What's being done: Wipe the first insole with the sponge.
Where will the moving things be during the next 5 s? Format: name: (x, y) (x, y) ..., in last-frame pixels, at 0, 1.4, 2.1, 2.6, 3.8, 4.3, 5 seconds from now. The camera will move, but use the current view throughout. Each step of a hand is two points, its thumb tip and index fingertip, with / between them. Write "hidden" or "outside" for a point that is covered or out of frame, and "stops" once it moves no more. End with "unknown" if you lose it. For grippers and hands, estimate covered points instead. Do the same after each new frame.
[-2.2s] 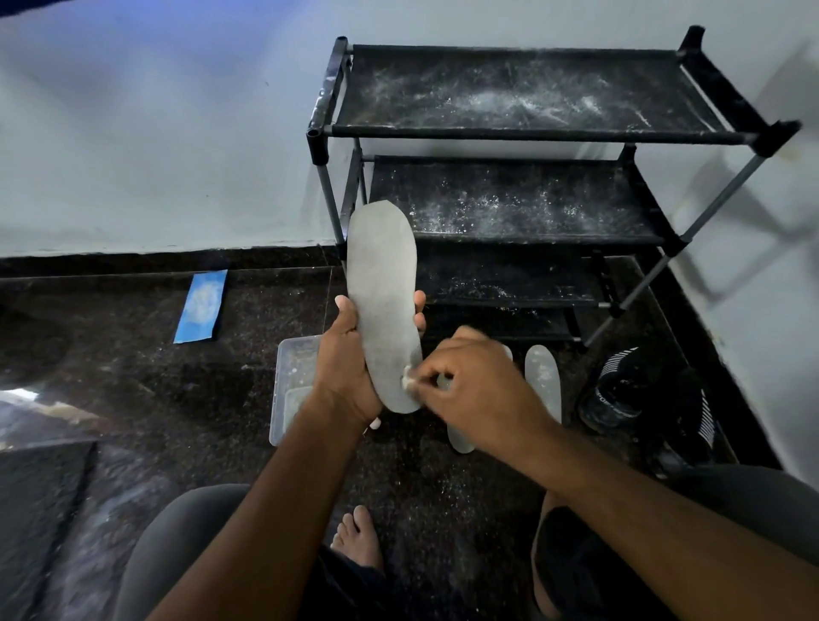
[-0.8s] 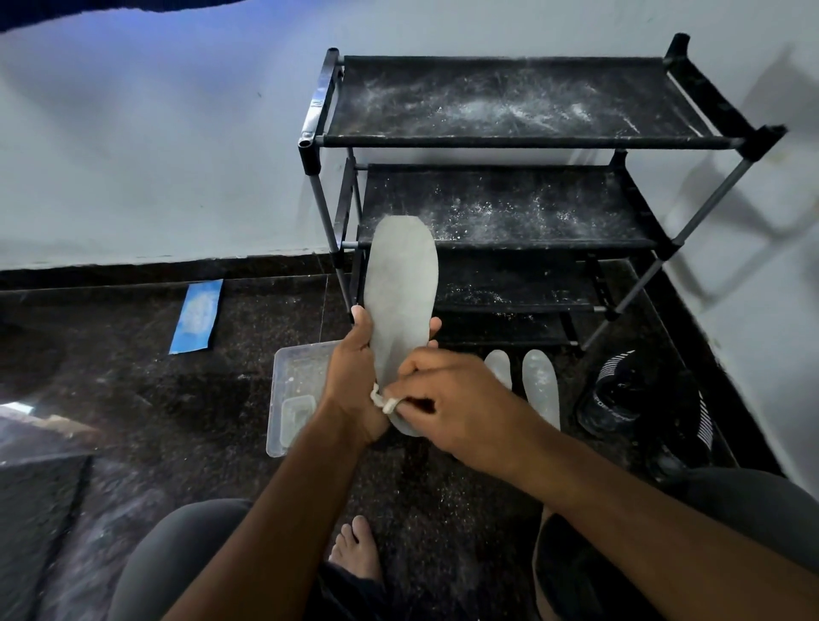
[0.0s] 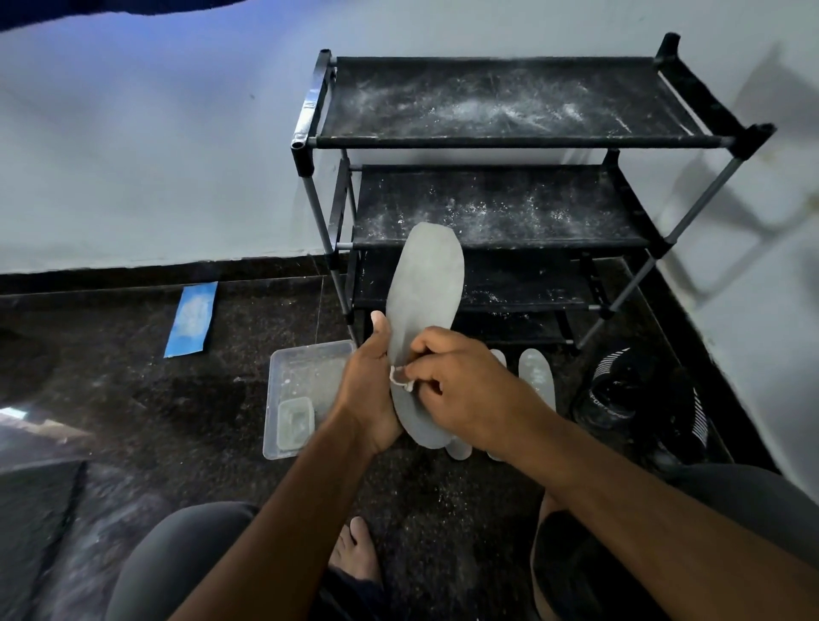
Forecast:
grey insole with a blunt toe: (417, 330) (437, 339) (437, 368) (426, 359) (443, 381) (440, 388) (436, 391)
small white sponge piece: (401, 379) (421, 339) (416, 367) (412, 383) (435, 341) (427, 340) (447, 321)
left hand: (379, 314)/(434, 329) (402, 320)/(454, 324) (414, 327)/(464, 337) (397, 320)/(451, 331) (414, 330)/(461, 338) (420, 332)/(463, 342) (406, 322)/(466, 343)
right hand: (411, 377)/(392, 376) (425, 336)/(427, 330) (416, 366)/(416, 364) (414, 381)/(417, 382) (437, 342)/(439, 342) (428, 340)/(430, 344) (445, 324)/(445, 318)

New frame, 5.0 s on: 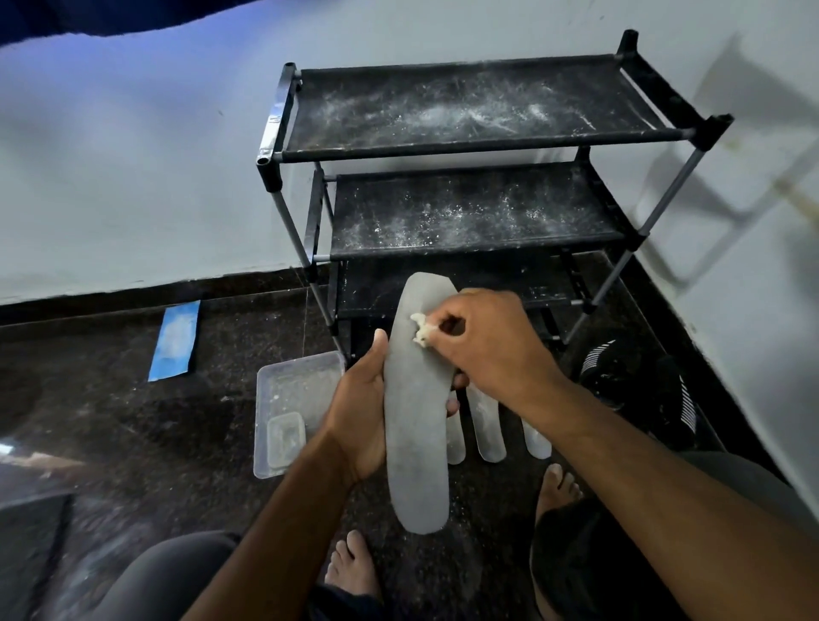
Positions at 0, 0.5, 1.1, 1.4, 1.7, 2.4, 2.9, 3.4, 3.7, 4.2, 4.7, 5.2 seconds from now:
grey insole with a blunt toe: (417, 401) (414, 397) (414, 399) (418, 405) (423, 412) (418, 417) (422, 423) (420, 421) (416, 416) (415, 414) (408, 403) (412, 411)
small white sponge piece: (422, 329) (442, 317) (417, 353) (408, 352) (441, 312) (416, 332) (444, 310) (447, 299) (469, 296) (448, 317) (407, 386) (412, 336)
left hand: (382, 333)/(445, 349) (371, 331)/(434, 342) (374, 332)/(428, 345) (385, 333)/(437, 349) (390, 336)/(443, 349) (395, 338)/(445, 354) (403, 343)/(457, 367) (394, 337)/(449, 350) (386, 335)/(441, 341) (387, 333)/(445, 352) (376, 334)/(428, 358) (376, 336)/(432, 354)
right hand: (420, 332)/(421, 326) (446, 319)/(444, 313) (419, 354)/(419, 352) (409, 356)/(410, 355) (443, 316)/(443, 314) (425, 332)/(423, 337) (453, 306)/(449, 303) (452, 301)/(454, 297) (474, 296)/(476, 298) (449, 317)/(454, 317) (409, 377)/(413, 377) (417, 334)/(416, 330)

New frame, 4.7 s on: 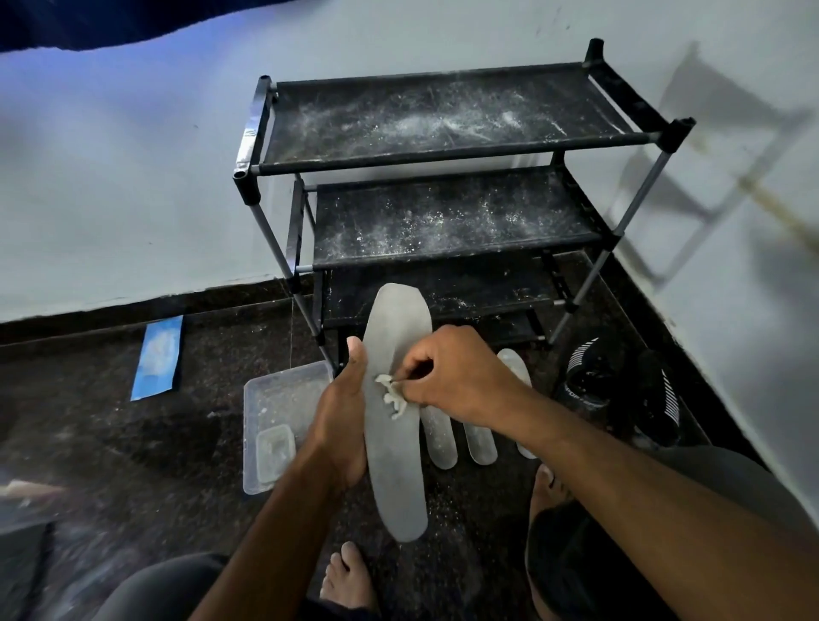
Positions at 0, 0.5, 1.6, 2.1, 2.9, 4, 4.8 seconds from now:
grey insole with a blunt toe: (394, 411) (398, 418) (396, 414) (389, 407) (393, 381) (382, 372) (376, 358)
small white sponge piece: (392, 394) (394, 344) (368, 406) (376, 412) (400, 351) (378, 388) (374, 390)
left hand: (359, 343)/(412, 365) (360, 345)/(416, 361) (356, 340)/(413, 353) (349, 343)/(409, 353) (359, 337)/(416, 349) (346, 338)/(406, 349) (338, 336)/(397, 342)
right hand: (393, 385)/(397, 385) (400, 342)/(399, 337) (369, 410)/(370, 414) (383, 425)/(383, 423) (402, 347)/(402, 344) (384, 389)/(382, 392) (376, 395)/(378, 392)

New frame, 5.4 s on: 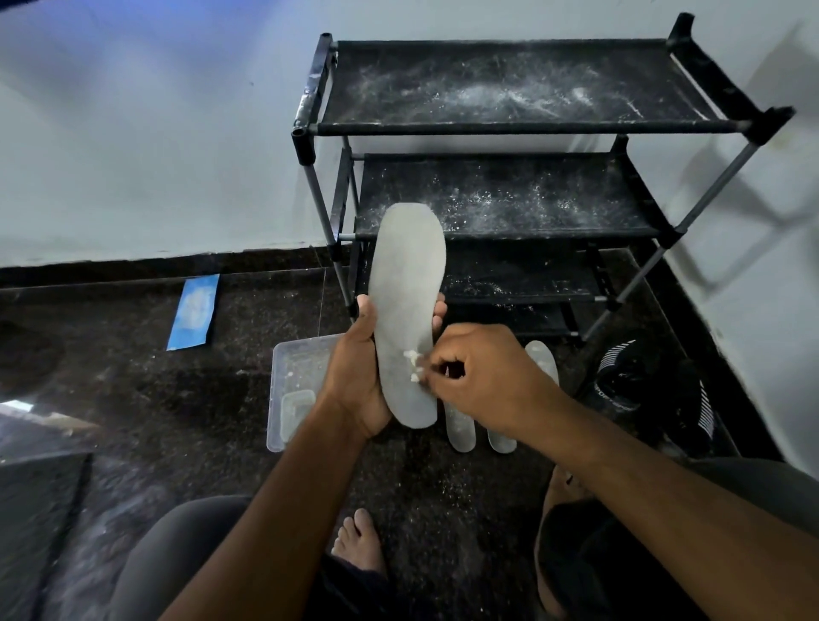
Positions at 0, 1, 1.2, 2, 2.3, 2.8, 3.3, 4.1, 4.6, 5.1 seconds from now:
grey insole with a blunt toe: (404, 314) (425, 318) (446, 322) (407, 307) (409, 308) (421, 310) (419, 310) (426, 327) (445, 335) (450, 342)
small white sponge piece: (416, 365) (406, 386) (415, 351) (438, 358) (433, 324) (418, 343) (419, 377) (412, 378) (444, 327) (424, 353)
left hand: (371, 298)/(433, 308) (391, 308)/(448, 321) (406, 310)/(459, 324) (368, 303)/(433, 304) (370, 300)/(441, 306) (381, 302)/(447, 311) (375, 300)/(437, 309) (391, 307)/(444, 317) (414, 315)/(465, 323) (421, 318)/(477, 336)
right hand: (413, 374)/(423, 380) (404, 386)/(406, 388) (411, 353)/(412, 355) (435, 366)/(446, 381) (436, 333)/(445, 337) (417, 352)/(422, 351) (412, 390)/(421, 391) (417, 375)/(419, 375) (441, 336)/(437, 327) (421, 362)/(423, 362)

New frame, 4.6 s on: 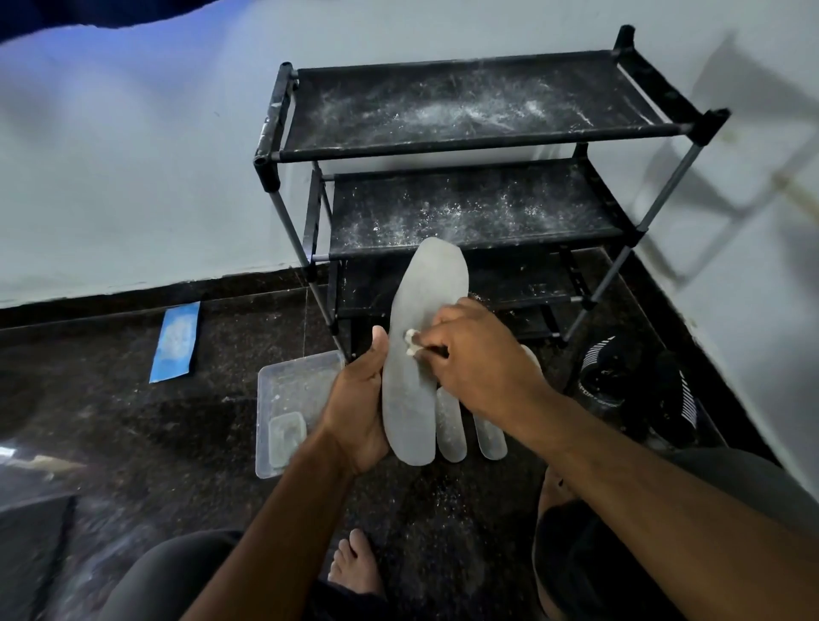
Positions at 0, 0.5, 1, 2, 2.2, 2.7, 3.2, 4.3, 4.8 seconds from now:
grey insole with a blunt toe: (416, 350) (420, 356) (415, 358) (428, 369) (422, 368) (422, 371) (427, 377) (430, 387) (417, 383)
small white sponge piece: (413, 342) (395, 369) (390, 391) (456, 303) (401, 377) (438, 306) (435, 316) (451, 307) (426, 334)
left hand: (384, 332)/(435, 336) (391, 335)/(446, 348) (384, 336)/(439, 349) (391, 342)/(440, 357) (391, 339)/(437, 357) (391, 340)/(439, 358) (399, 345)/(446, 361) (396, 343)/(447, 362) (389, 338)/(436, 354)
right hand: (411, 351)/(407, 342) (392, 379)/(395, 379) (393, 394)/(395, 396) (453, 306)/(455, 303) (403, 380)/(406, 379) (439, 307)/(441, 313) (433, 318)/(432, 317) (449, 308)/(449, 307) (423, 339)/(424, 339)

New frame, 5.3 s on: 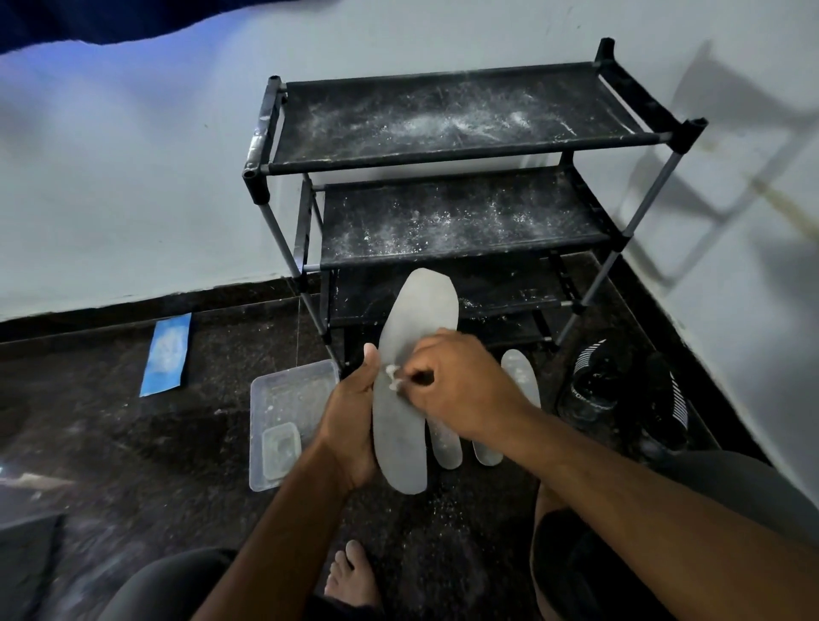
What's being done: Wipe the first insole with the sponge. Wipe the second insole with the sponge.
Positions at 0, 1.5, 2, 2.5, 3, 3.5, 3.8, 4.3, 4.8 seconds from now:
grey insole with a blunt toe: (406, 380) (402, 375) (408, 381) (398, 379) (404, 412) (398, 428) (394, 426) stops
small white sponge piece: (394, 378) (396, 391) (401, 368) (445, 373) (430, 424) (416, 438) (410, 436) (434, 424) (458, 412)
left hand: (376, 349)/(427, 366) (369, 347)/(416, 355) (374, 349)/(423, 359) (358, 354)/(399, 360) (369, 403)/(395, 403) (370, 400)/(384, 409) (375, 405)/(384, 405) (401, 408)/(411, 403) (424, 406)/(430, 410)
right hand: (390, 377)/(401, 388) (397, 397)/(402, 397) (402, 382)/(403, 379) (441, 359)/(443, 367) (414, 413)/(429, 422) (403, 426)/(414, 432) (398, 428)/(414, 424) (444, 400)/(459, 400) (448, 403)/(459, 408)

